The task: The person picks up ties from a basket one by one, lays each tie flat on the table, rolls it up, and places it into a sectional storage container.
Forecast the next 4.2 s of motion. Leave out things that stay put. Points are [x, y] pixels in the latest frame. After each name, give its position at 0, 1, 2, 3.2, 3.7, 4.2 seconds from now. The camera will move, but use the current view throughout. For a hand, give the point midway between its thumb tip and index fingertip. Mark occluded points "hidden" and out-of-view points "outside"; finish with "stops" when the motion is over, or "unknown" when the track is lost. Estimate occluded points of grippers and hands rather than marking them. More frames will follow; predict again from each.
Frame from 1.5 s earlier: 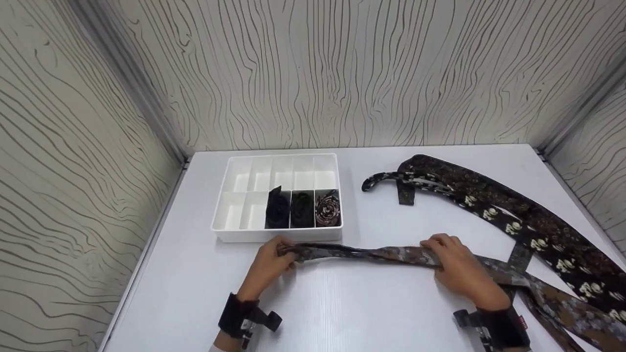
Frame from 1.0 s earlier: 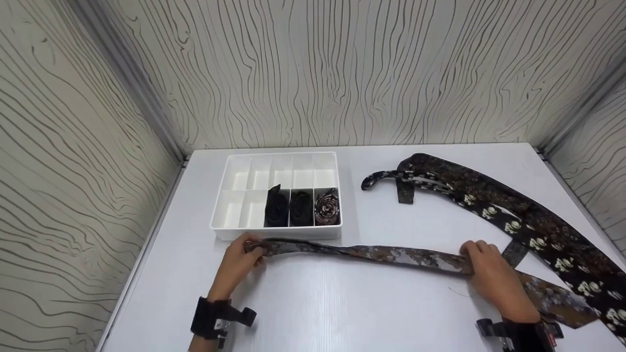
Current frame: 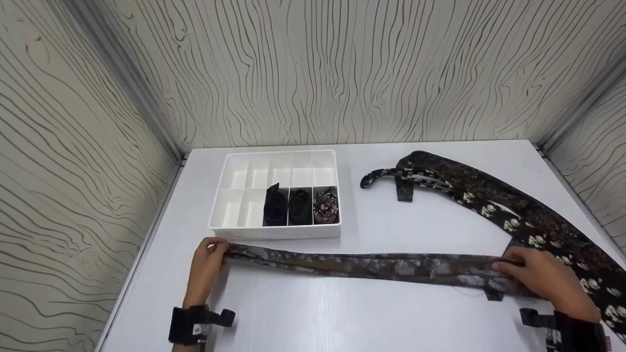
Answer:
brown and grey floral tie: [391, 267] [389, 265] [374, 261] [388, 262] [392, 261] [396, 263]
left hand: [233, 250] [254, 256] [283, 264] [298, 276] [307, 271] [320, 272]
right hand: [503, 273] [417, 275] [390, 269] [303, 276] [310, 276] [318, 274]

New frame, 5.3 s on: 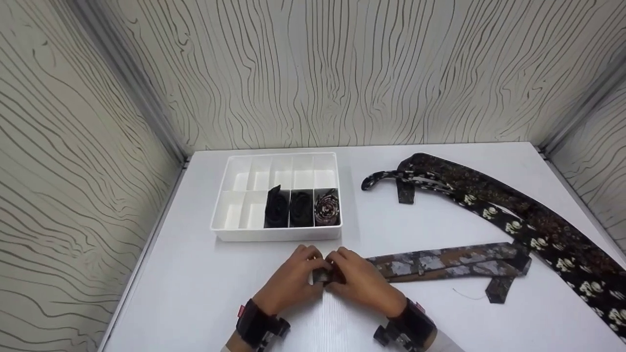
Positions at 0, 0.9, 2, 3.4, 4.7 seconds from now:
brown and grey floral tie: [399, 267] [402, 267] [399, 266] [359, 275] [359, 271]
left hand: [334, 284] [348, 285] [352, 282] [362, 285] [362, 280]
right hand: [334, 282] [348, 283] [352, 285] [361, 282] [365, 276]

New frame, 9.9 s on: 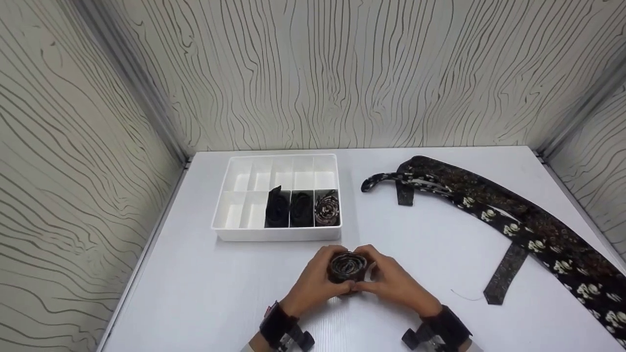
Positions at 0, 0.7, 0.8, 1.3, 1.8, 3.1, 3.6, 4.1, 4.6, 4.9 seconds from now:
brown and grey floral tie: [347, 267] [307, 206] [298, 190] [278, 157] [283, 165] [281, 173] stops
black tie with cream pattern: [515, 232] [515, 232] [515, 232] [515, 232] [515, 232] [515, 232] [515, 232] [513, 240] [498, 273] [487, 288]
left hand: [358, 275] [317, 216] [308, 201] [287, 167] [288, 174] [287, 181] [308, 211] [325, 249] [360, 262] [385, 284]
right hand: [358, 277] [354, 224] [349, 220] [345, 220] [345, 220] [371, 211] [447, 203] [446, 212] [408, 258] [392, 288]

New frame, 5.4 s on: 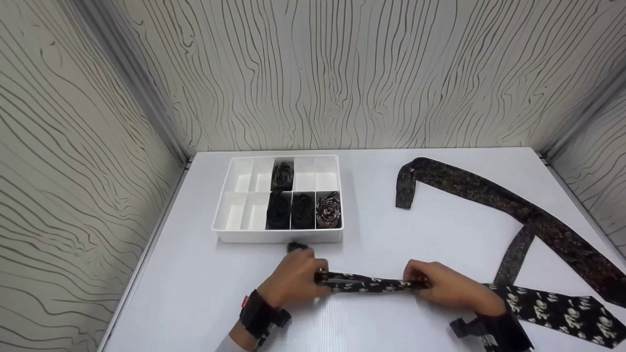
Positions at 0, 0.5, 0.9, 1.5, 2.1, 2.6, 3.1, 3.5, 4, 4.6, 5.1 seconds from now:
black tie with cream pattern: [406, 285] [404, 275] [400, 275] [390, 264] [388, 273] [388, 271] [389, 271] [395, 271] [388, 271] [407, 270] [398, 274]
left hand: [334, 291] [294, 289] [267, 270] [243, 263] [235, 263] [234, 264] [252, 263] [269, 267] [274, 268] [280, 281] [284, 282]
right hand: [417, 298] [445, 284] [472, 286] [502, 275] [500, 276] [466, 266] [447, 277] [448, 277] [404, 278] [356, 285] [319, 289]

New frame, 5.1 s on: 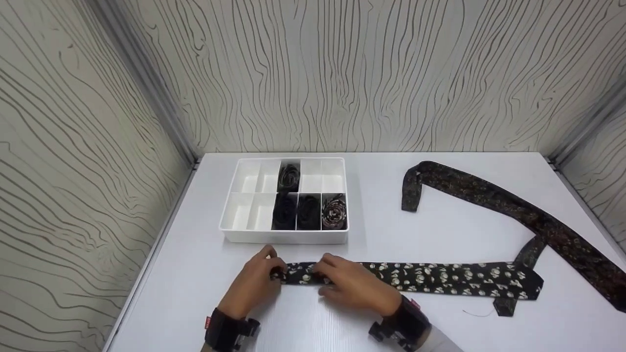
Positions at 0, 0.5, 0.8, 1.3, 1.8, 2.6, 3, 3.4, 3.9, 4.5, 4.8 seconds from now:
left hand: [289, 283] [294, 277] [301, 283] [303, 290] [312, 290] [324, 294] [329, 295] [326, 291] [325, 287] [332, 286] [340, 289]
right hand: [324, 290] [306, 301] [306, 292] [309, 292] [317, 290] [327, 295] [332, 295] [338, 290] [346, 280] [335, 285] [340, 287]

